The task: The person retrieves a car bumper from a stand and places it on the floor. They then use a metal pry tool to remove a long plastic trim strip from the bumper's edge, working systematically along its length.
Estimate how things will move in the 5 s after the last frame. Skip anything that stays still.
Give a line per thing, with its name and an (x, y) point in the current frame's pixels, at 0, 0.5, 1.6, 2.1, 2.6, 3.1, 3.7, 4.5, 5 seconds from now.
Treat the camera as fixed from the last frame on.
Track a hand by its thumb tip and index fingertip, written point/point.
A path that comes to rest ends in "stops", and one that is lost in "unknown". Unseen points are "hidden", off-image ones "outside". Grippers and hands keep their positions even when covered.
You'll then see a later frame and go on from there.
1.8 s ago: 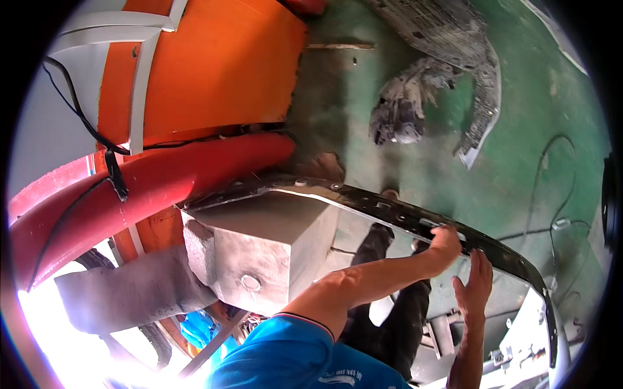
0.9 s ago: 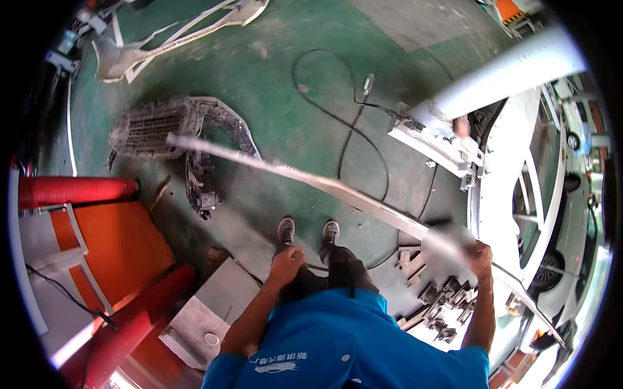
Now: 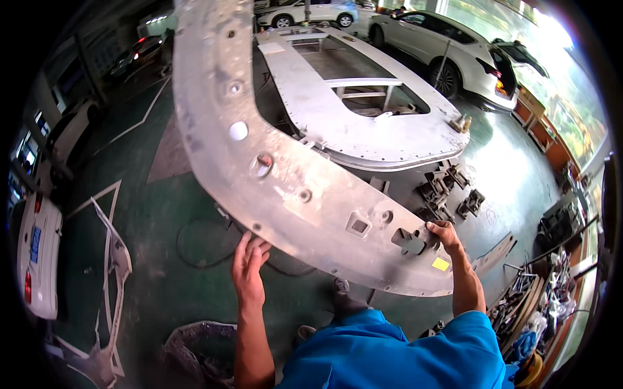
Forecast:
curved dusty cover panel with yellow label: (346, 222) (379, 165) (387, 139) stops
silver JETOUR bumper: (200, 329) (200, 329) (200, 329) (200, 329) (200, 329) (200, 329) (200, 329) (172, 358) (178, 354)
dusty slatted grille: (176, 379) (176, 379) (176, 379) (176, 379) (176, 379) outside outside stops
left hand: (254, 248)/(254, 235) (293, 324)/(293, 328) (300, 358)/(301, 362) (222, 331)/(222, 340) (190, 351)/(182, 351) outside (216, 321)/(212, 335) (202, 353)/(193, 356) (210, 350)/(199, 352)
right hand: (428, 222)/(427, 230) (418, 182)/(421, 194) (320, 304)/(319, 303) (267, 307)/(263, 303) (245, 291)/(240, 289) (241, 293)/(237, 292) (235, 285)/(232, 283) (252, 286)/(251, 283) (170, 333)/(183, 336)

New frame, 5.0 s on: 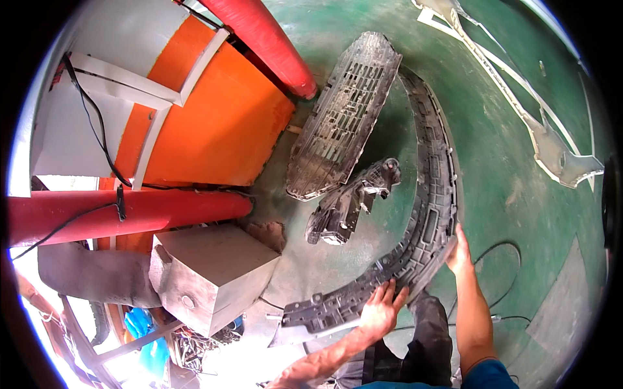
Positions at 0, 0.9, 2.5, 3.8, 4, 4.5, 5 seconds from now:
silver JETOUR bumper: (430, 233) (479, 214) (332, 336) outside outside outside outside
left hand: (391, 306)/(404, 286) (390, 380)/(384, 365) outside outside unknown
right hand: (460, 227)/(443, 227) (486, 193)/(466, 197) (378, 364)/(371, 356) outside outside outside outside

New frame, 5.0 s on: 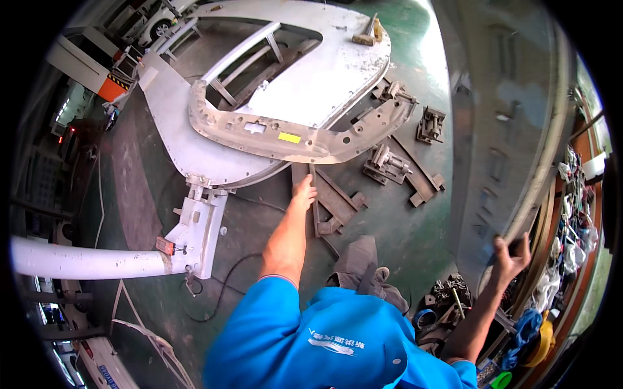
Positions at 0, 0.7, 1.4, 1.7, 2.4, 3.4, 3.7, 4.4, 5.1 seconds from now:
curved dusty cover panel with yellow label: (265, 134) (265, 130) (354, 49) outside outside outside outside outside outside
silver JETOUR bumper: (506, 126) (511, 71) (547, 36) (543, 27) outside outside outside outside outside
left hand: (311, 173)/(309, 182) (295, 157)/(291, 161) (389, 83)/(376, 84) (408, 30)/(396, 29) outside outside outside outside outside
right hand: (498, 237)/(510, 228) (532, 117)/(529, 118) (560, 76)/(556, 75) (550, 53)/(546, 50) outside outside outside outside outside

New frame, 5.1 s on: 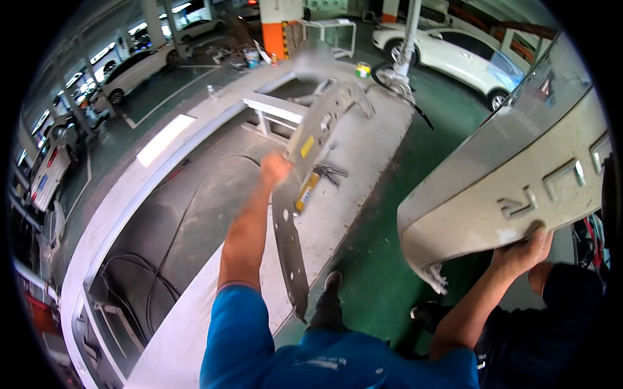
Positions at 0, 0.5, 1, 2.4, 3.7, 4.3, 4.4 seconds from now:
curved dusty cover panel with yellow label: (310, 136) (336, 124) (333, 150) hidden hidden hidden hidden
silver JETOUR bumper: (545, 160) (532, 136) (518, 119) (447, 64) (437, 133) stops
long dark trim strip: hidden hidden hidden (451, 65) (440, 137) stops
left hand: (289, 165)/(286, 160) (311, 153)/(303, 147) (315, 179)/(306, 175) (458, 66)/(455, 69) (452, 120)/(448, 125) stops
right hand: (541, 233)/(541, 206) (540, 148)/(543, 146) (517, 128)/(519, 127) (470, 97)/(474, 102) (466, 159)/(465, 163) (472, 181)/(471, 183) (472, 173)/(472, 173)

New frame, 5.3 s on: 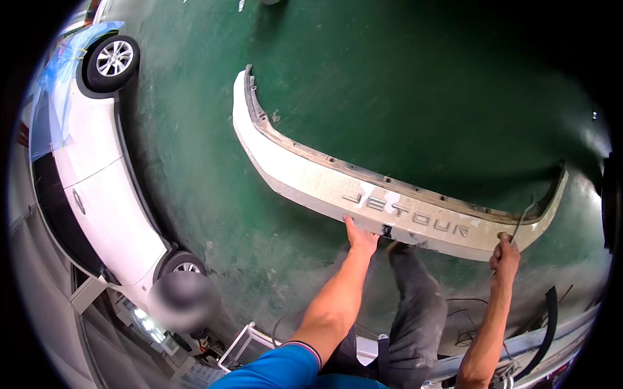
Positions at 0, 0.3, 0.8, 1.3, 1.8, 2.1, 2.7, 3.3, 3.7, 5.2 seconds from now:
silver JETOUR bumper: (394, 206) (384, 205) (382, 206) (370, 194) (370, 194) (370, 194) (370, 194) (339, 194) (353, 196) (350, 200)
metal pry tool: (519, 224) (482, 232) (458, 303) (359, 232) (260, 149) (264, 143) (283, 132) (268, 93) (264, 79) (268, 73)
long dark trim strip: (397, 190) (388, 188) (386, 189) (373, 183) (373, 183) (373, 183) (373, 183) (335, 182) (349, 187) (345, 191)
left hand: (345, 217)/(363, 213) (336, 208)/(354, 204) (334, 208)/(353, 209) (298, 267)/(314, 264) (212, 158)/(218, 151) (189, 97)/(190, 94) (243, 67)/(252, 53) (240, 64)/(247, 63) (248, 64)/(256, 60) (256, 70)/(257, 66)
right hand: (503, 237)/(497, 239) (467, 253)/(461, 254) (434, 311)/(431, 308) (347, 238)/(357, 231) (254, 169)/(259, 165) (254, 157)/(262, 159) (272, 142)/(281, 145) (254, 104)/(263, 106) (250, 92)/(258, 94) (248, 84)/(259, 83)

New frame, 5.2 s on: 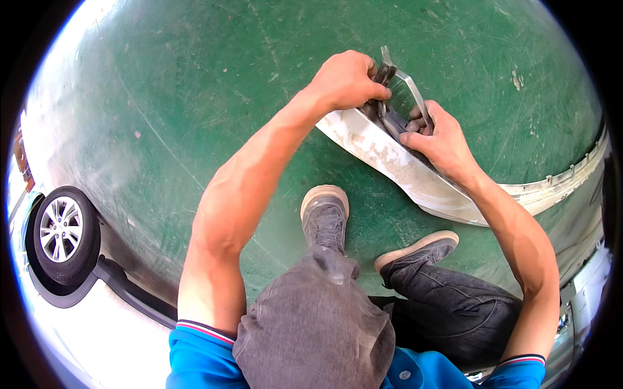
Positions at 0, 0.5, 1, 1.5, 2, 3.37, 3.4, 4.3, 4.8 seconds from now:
silver JETOUR bumper: (540, 194) (543, 196) (539, 194) (533, 202) (540, 202) (563, 194) (562, 197) (544, 203) (531, 210)
metal pry tool: (412, 89) (424, 93) (444, 99) (441, 131) (445, 140) (437, 121) (442, 125) (470, 177) (480, 193)
long dark trim strip: (535, 190) (539, 191) (536, 189) (531, 196) (537, 196) (559, 191) (559, 193) (541, 200) (528, 205)
left hand: (384, 94)/(367, 87) (402, 96)/(385, 91) (393, 140)/(389, 100) (378, 128)/(371, 115) (371, 161)/(391, 147) (378, 172)/(386, 164) (378, 174)/(387, 164) (377, 207)/(383, 183) (411, 217)/(417, 207)
right hand: (405, 137)/(415, 121) (416, 142)/(419, 122) (443, 138)/(441, 133) (458, 155)/(457, 147) (467, 150)/(472, 143) (428, 154)/(437, 137) (429, 158)/(441, 140) (478, 189)/(483, 179) (478, 200)/(486, 197)

